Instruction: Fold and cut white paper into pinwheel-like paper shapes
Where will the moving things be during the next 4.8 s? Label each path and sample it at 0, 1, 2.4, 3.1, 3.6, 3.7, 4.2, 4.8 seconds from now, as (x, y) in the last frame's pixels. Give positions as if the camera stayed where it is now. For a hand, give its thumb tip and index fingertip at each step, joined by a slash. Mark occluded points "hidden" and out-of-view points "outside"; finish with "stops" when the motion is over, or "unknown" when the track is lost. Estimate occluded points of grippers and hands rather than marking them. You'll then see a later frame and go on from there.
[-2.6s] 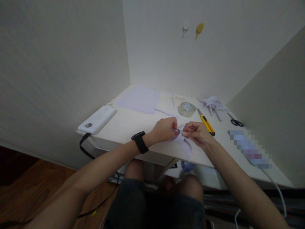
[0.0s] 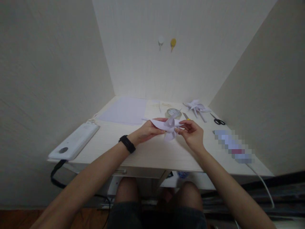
left hand: (166, 134)/(170, 121) (169, 134)/(173, 125) (161, 121)/(169, 121) (163, 121)/(169, 123) (162, 121)/(170, 123) (161, 121)/(170, 123) (162, 120)/(171, 125) (169, 138)/(174, 129)
right hand: (175, 129)/(180, 124) (176, 128)/(182, 120) (176, 127)/(176, 130) (178, 127)/(177, 130) stops

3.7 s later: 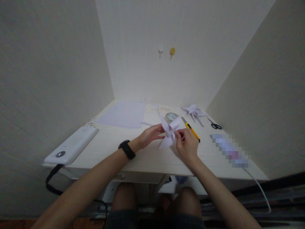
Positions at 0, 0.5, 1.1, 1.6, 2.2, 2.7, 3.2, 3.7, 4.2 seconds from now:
left hand: (162, 125)/(170, 127) (162, 125)/(171, 129) (170, 142)/(174, 133) (167, 138)/(169, 135) (165, 137)/(168, 136) (165, 138)/(168, 137) (163, 142)/(171, 136) (165, 141)/(169, 140) (163, 135)/(169, 132)

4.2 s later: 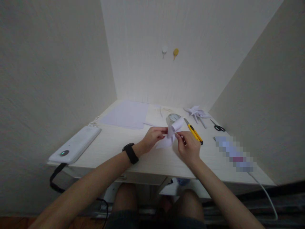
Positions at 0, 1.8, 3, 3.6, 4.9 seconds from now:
white paper pinwheel: (172, 132) (169, 139) (180, 134) (193, 125) (182, 130)
rolled white paper stick: (154, 125) (154, 125) (154, 125) (156, 127) (165, 138)
right hand: (178, 136)/(176, 136) (175, 140)/(171, 139) (183, 138)/(178, 140) (192, 131)/(190, 134) (184, 133)/(183, 135)

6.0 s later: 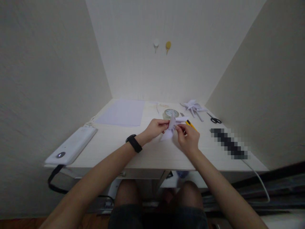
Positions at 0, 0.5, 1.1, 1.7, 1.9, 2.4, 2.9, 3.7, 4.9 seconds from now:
white paper pinwheel: (172, 124) (169, 119) (167, 116) (168, 117) (168, 118) (167, 116) (168, 114) (180, 110) (171, 104)
rolled white paper stick: (163, 135) (159, 132) (160, 132) (158, 131) (157, 132) (158, 133) (158, 132) (169, 123) (166, 123)
left hand: (170, 127)/(173, 123) (170, 124)/(171, 120) (170, 124)/(170, 119) (169, 124)/(171, 118) (169, 124)/(171, 119) (169, 124)/(171, 117) (169, 122)/(170, 119) (171, 125)/(171, 125) (169, 124)/(168, 124)
right hand: (179, 126)/(178, 128) (209, 122)/(207, 129) (177, 118)/(174, 116) (173, 117)/(172, 119) (173, 116)/(172, 118) (172, 117)/(172, 118) (178, 115)/(177, 112) (187, 112)/(188, 106) (181, 112)/(180, 117)

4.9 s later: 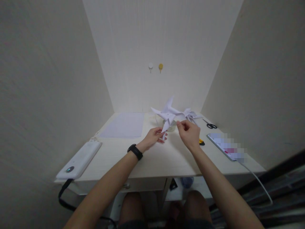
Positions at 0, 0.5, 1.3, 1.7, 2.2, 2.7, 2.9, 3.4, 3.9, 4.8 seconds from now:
white paper pinwheel: (168, 114) (169, 116) (161, 114) (185, 110) (186, 114) (184, 114) stops
rolled white paper stick: (165, 132) (166, 131) (166, 127) (188, 119) (189, 120) (187, 120) (187, 121) stops
left hand: (167, 132)/(167, 133) (168, 134)/(167, 133) (168, 132)/(168, 130) (168, 135)/(168, 131) (166, 133)/(167, 136) (166, 136)/(166, 138) (162, 137)/(162, 138) (144, 136)/(139, 136) (141, 136)/(140, 137) (136, 137)/(136, 139)
right hand: (176, 122)/(177, 126) (171, 129)/(172, 136) (167, 135)/(167, 136) (188, 124)/(189, 124) (190, 125)/(192, 124) (188, 123)/(191, 124) (181, 121)/(182, 123) (161, 139)/(164, 142) (163, 138)/(165, 140) (165, 139)/(167, 141)

